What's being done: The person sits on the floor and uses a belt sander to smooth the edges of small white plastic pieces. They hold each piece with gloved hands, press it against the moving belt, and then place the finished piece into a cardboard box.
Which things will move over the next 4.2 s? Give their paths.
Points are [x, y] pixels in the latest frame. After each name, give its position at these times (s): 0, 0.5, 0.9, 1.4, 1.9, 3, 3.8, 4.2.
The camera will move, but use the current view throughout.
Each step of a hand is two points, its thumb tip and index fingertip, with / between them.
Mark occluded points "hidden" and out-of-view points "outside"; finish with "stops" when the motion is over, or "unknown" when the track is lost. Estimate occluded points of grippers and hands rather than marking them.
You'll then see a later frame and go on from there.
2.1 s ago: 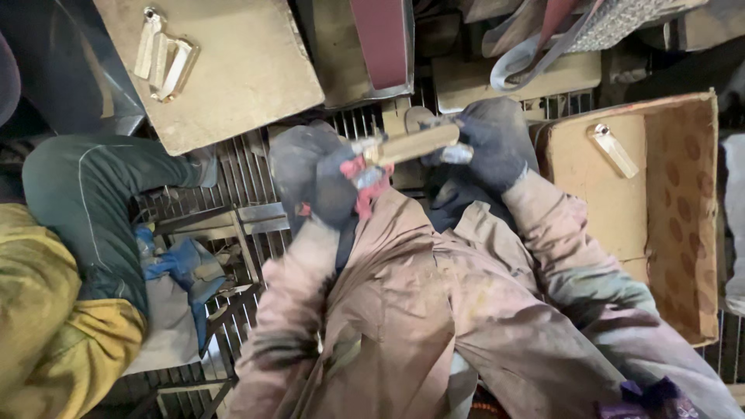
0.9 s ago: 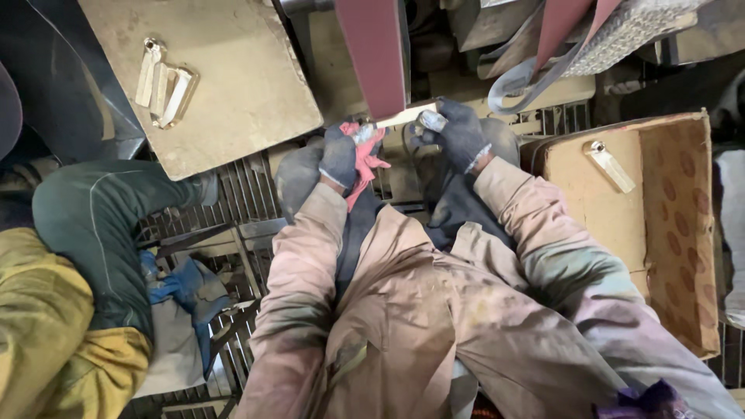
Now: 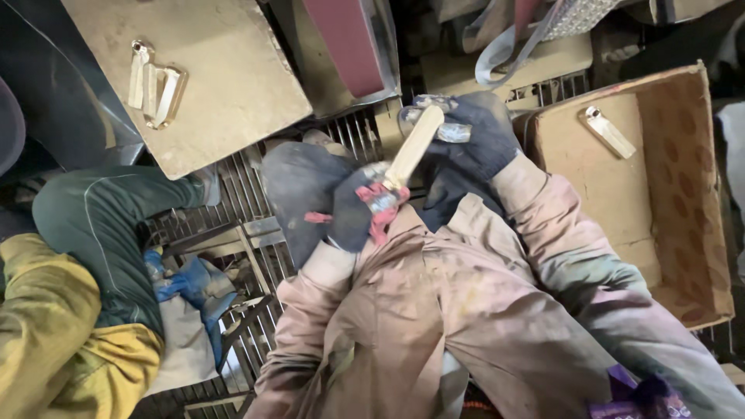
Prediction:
pale shiny lever handle: [414, 145] [437, 164] [433, 170] [419, 172] [402, 142] [390, 97] [392, 100] [419, 149]
left hand: [379, 185]/[389, 172] [406, 215]/[413, 192] [402, 220]/[406, 197] [365, 199]/[377, 189] [329, 158]/[339, 155] [338, 109]/[337, 114] [347, 121]/[341, 123] [378, 193]/[382, 182]
right hand: [453, 108]/[432, 106] [475, 119]/[444, 116] [472, 124]/[443, 125] [456, 159]/[435, 140] [428, 145]/[424, 135] [411, 87]/[401, 86] [410, 93]/[402, 89] [439, 134]/[423, 106]

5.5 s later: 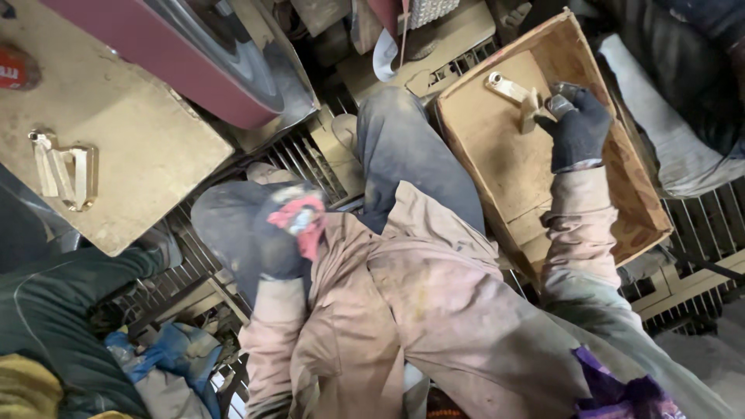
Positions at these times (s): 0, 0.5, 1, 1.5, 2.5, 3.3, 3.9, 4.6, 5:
pale shiny lever handle: [531, 109] [498, 85] [498, 85] [498, 85] hidden hidden hidden hidden hidden
pale shiny lever handle: [82, 176] [82, 176] [82, 176] [82, 176] [82, 176] [216, 226] [316, 185] [270, 125] [271, 123]
left hand: [303, 189]/[305, 183] [229, 235]/[198, 229] [185, 249]/[167, 237] [123, 226]/[112, 223] [99, 194]/[97, 195] [184, 263]/[190, 249] [293, 221]/[293, 208] [252, 158]/[245, 156] [255, 150]/[250, 147]
right hand: [558, 99]/[557, 85] [390, 136]/[381, 127] [351, 129]/[352, 122] [343, 117]/[344, 111] [331, 104]/[338, 98] [327, 165]/[313, 153] [335, 185]/[320, 176] [289, 116]/[284, 120] [286, 109]/[282, 112]

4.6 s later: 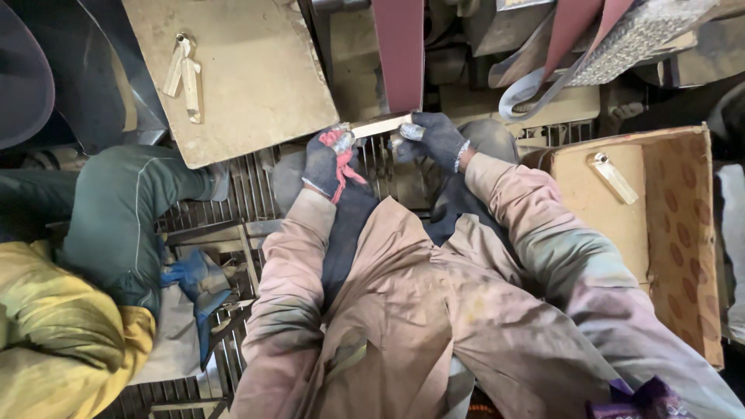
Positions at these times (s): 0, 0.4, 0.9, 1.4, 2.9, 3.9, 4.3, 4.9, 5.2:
pale shiny lever handle: [380, 126] [378, 122] [380, 122] [387, 121] [421, 199] [413, 133] [419, 120] [417, 117] [417, 114]
left hand: [347, 146]/[342, 142] [348, 138]/[345, 134] [349, 136]/[347, 130] [346, 129]/[345, 130] [373, 220]/[367, 206] [373, 146]/[376, 138] [382, 133]/[379, 130] stops
right hand: [405, 126]/[397, 127] [405, 119]/[397, 120] [407, 119]/[400, 120] [413, 118]/[404, 117] [451, 207]/[443, 180] [437, 137]/[430, 128] [444, 123]/[437, 121] [441, 117]/[433, 116] [439, 113]/[433, 115]

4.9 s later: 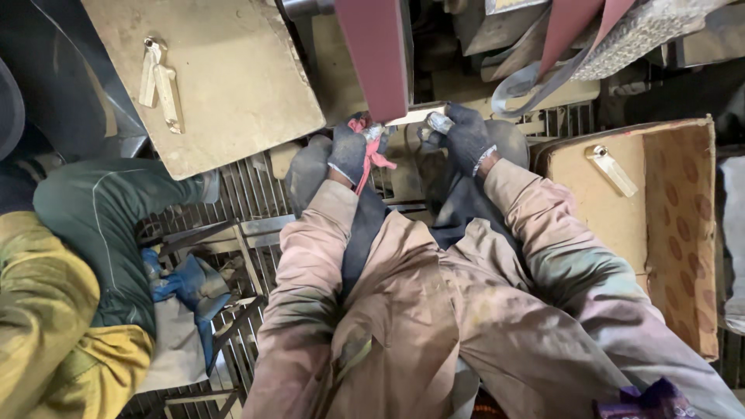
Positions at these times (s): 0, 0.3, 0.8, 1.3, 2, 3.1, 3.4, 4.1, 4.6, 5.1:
pale shiny lever handle: [410, 116] [410, 113] [409, 115] [401, 115] [397, 120] [386, 122] [381, 121] [370, 124] stops
left hand: [373, 127]/[372, 124] [374, 126]/[370, 126] [374, 132]/[371, 127] [361, 133]/[357, 132] [360, 141]/[354, 136] [360, 143]/[355, 140] [343, 133]/[342, 135] [338, 130]/[341, 132] [335, 134]/[339, 137] [333, 142]/[333, 135]
right hand: [435, 115]/[427, 114] [433, 112]/[427, 113] [432, 112]/[426, 113] [422, 118]/[416, 116] [419, 122]/[411, 121] [410, 121]/[402, 120] [407, 122]/[398, 119] [398, 120]/[392, 120] stops

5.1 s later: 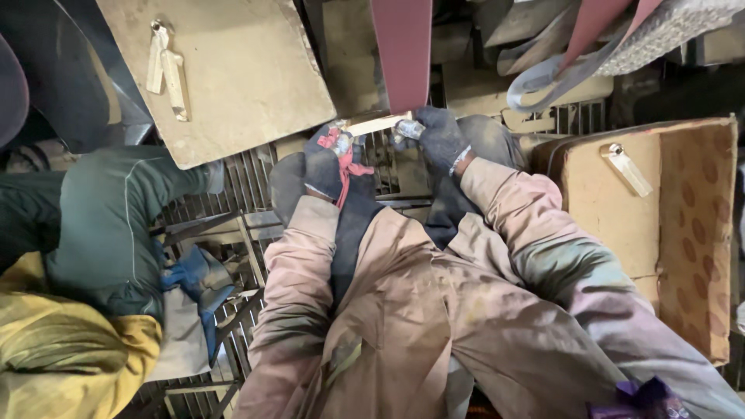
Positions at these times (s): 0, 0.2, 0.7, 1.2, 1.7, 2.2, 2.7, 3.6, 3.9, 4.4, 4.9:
pale shiny lever handle: [376, 123] [373, 125] [408, 194] [434, 226] [411, 198] [384, 124] [377, 122] [385, 120] [389, 129] [428, 204] [437, 215]
left hand: [337, 140]/[337, 133] [343, 137]/[340, 136] [374, 227]/[368, 211] [400, 271]/[394, 248] [355, 224]/[355, 220] [345, 151]/[342, 131] [346, 141]/[339, 128] [353, 141]/[346, 125] [352, 159]/[344, 138] [401, 254]/[396, 221] [409, 261]/[407, 232]
right hand: [403, 124]/[397, 124] [404, 123]/[399, 124] [440, 184]/[427, 162] [466, 231]/[445, 189] [445, 207]/[432, 180] [409, 127]/[398, 119] [404, 122]/[396, 119] [411, 121]/[403, 116] [416, 131]/[409, 124] [464, 172]/[440, 162] [464, 209]/[441, 170]

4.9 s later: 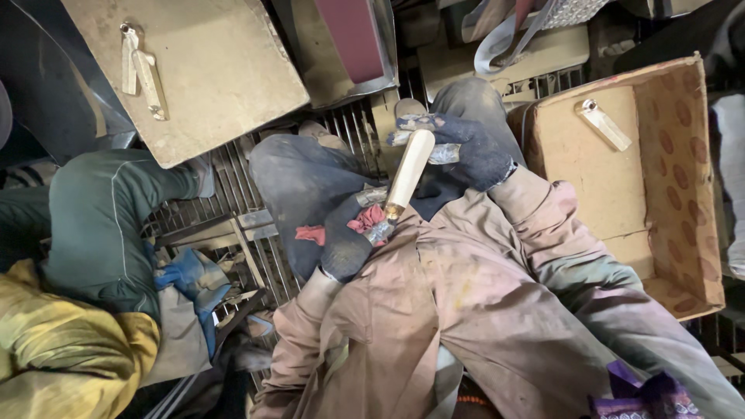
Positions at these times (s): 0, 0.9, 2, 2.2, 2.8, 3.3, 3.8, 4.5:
pale shiny lever handle: [410, 172] [386, 156] [354, 85] [353, 87] [404, 138] [423, 143] [432, 144] [417, 151]
left hand: [389, 223]/[385, 194] [341, 195]/[338, 174] [311, 100]/[314, 97] [318, 104]/[318, 96] [375, 196]/[374, 174] [397, 198]/[397, 179] [407, 197]/[407, 178] [381, 194]/[386, 187]
right hand: [433, 160]/[409, 126] [415, 157]/[399, 130] [379, 81]/[372, 81] [379, 81]/[372, 83] [423, 134]/[404, 108] [448, 97]/[422, 90] [454, 97]/[441, 95] [448, 103]/[423, 97]

